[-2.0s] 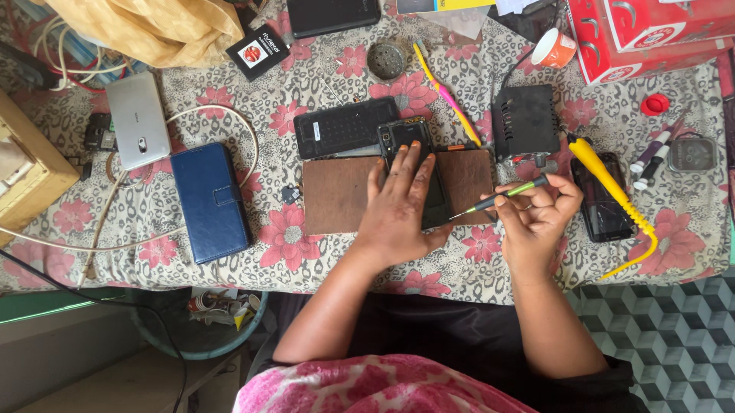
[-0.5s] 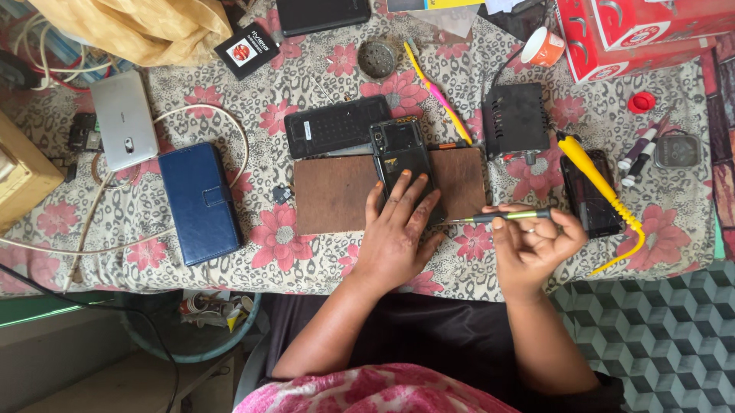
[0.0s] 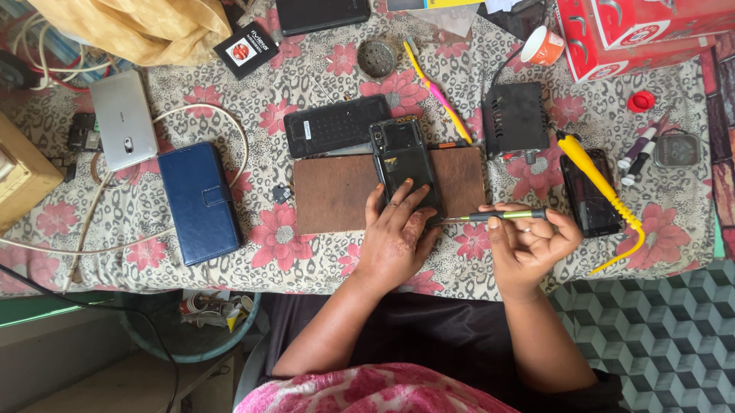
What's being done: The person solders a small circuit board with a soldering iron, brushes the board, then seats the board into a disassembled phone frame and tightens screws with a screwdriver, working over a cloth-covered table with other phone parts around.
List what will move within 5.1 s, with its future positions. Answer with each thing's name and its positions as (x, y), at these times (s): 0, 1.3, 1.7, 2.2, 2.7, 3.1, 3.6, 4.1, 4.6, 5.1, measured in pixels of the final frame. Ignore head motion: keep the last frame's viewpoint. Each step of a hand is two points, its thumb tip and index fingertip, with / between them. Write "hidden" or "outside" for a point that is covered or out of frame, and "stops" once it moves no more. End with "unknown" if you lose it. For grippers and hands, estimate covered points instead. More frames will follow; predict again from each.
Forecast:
green and black precision screwdriver: (497, 216) (494, 218) (492, 219) (491, 219) (490, 220) (486, 220) (472, 215) (469, 221) (470, 223) (476, 221)
left hand: (438, 232)/(432, 214) (436, 227)/(431, 214) (437, 228)/(432, 215) (438, 227)/(433, 214) (439, 228)/(434, 214) (441, 228)/(435, 213) (434, 236)/(398, 175) (422, 232)/(400, 175) stops
right hand: (494, 220)/(544, 212) (491, 224)/(541, 220) (487, 227)/(536, 221) (486, 228)/(535, 221) (486, 228)/(530, 224) (482, 227)/(522, 222) (469, 225)/(492, 210) (470, 232)/(485, 216) (465, 234)/(495, 225) (471, 235)/(509, 226)

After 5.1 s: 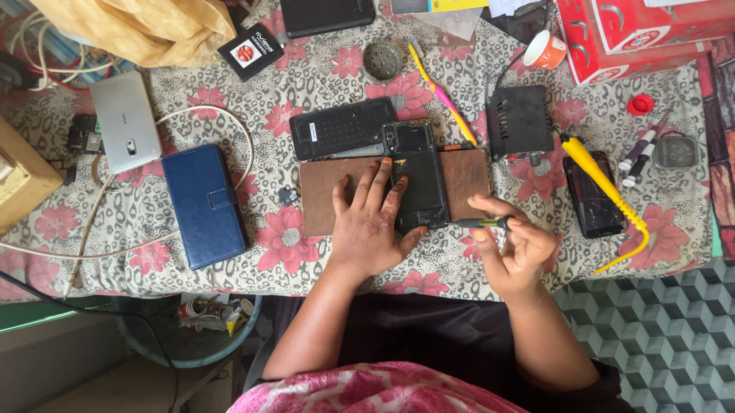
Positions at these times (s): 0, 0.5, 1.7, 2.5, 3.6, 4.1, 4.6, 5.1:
green and black precision screwdriver: (479, 223) (479, 222) (472, 220) (475, 218) (476, 213) (458, 165) (393, 89) (389, 91)
black disassembled phone frame: (416, 176) (416, 175) (417, 175) (417, 175) (421, 173) (426, 173) (428, 187) (427, 188)
right hand: (474, 236)/(512, 227) (472, 234)/(509, 224) (465, 235)/(498, 222) (470, 231)/(501, 217) (472, 227)/(502, 209) (455, 178)/(500, 151) (391, 98)/(415, 60) (385, 99)/(409, 63)

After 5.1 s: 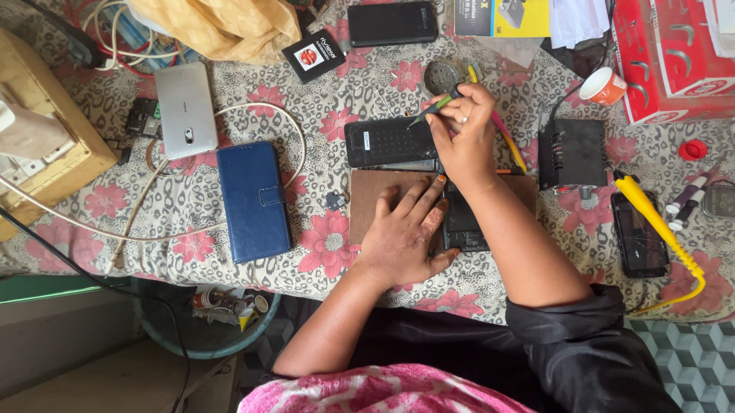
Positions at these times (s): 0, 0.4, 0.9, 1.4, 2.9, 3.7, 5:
green and black precision screwdriver: (435, 107) (436, 107) (437, 109) (445, 108) (505, 220) (504, 223) (501, 228)
black disassembled phone frame: (462, 206) (461, 208) (461, 209) (460, 206) (456, 178) stops
left hand: (455, 256)/(441, 199) (455, 257)/(440, 202) (455, 257)/(440, 202) (454, 253)/(443, 193) (445, 226)/(432, 184) stops
right hand: (430, 114)/(460, 82) (431, 115)/(462, 85) (431, 116)/(463, 85) (440, 117)/(477, 88) (501, 229)/(552, 212) (497, 233)/(550, 217) (495, 239)/(545, 225)

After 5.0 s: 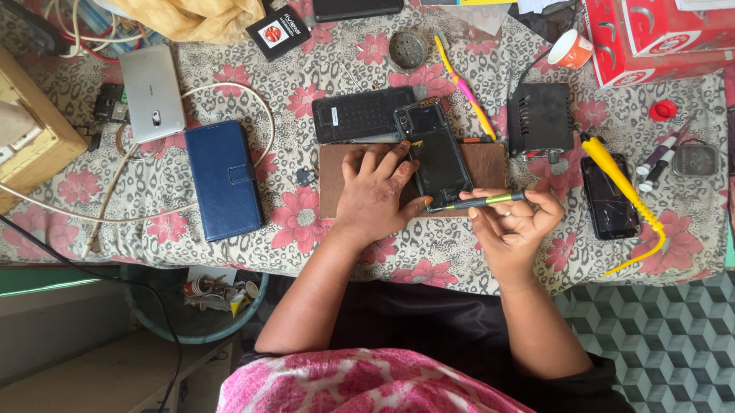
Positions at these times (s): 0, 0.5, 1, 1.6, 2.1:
green and black precision screwdriver: (479, 201) (448, 203) (447, 211) (447, 209) (451, 205)
right hand: (474, 213)/(521, 195) (441, 214)/(468, 197) (442, 217)/(470, 206) (440, 221)/(464, 212) (451, 217)/(472, 202)

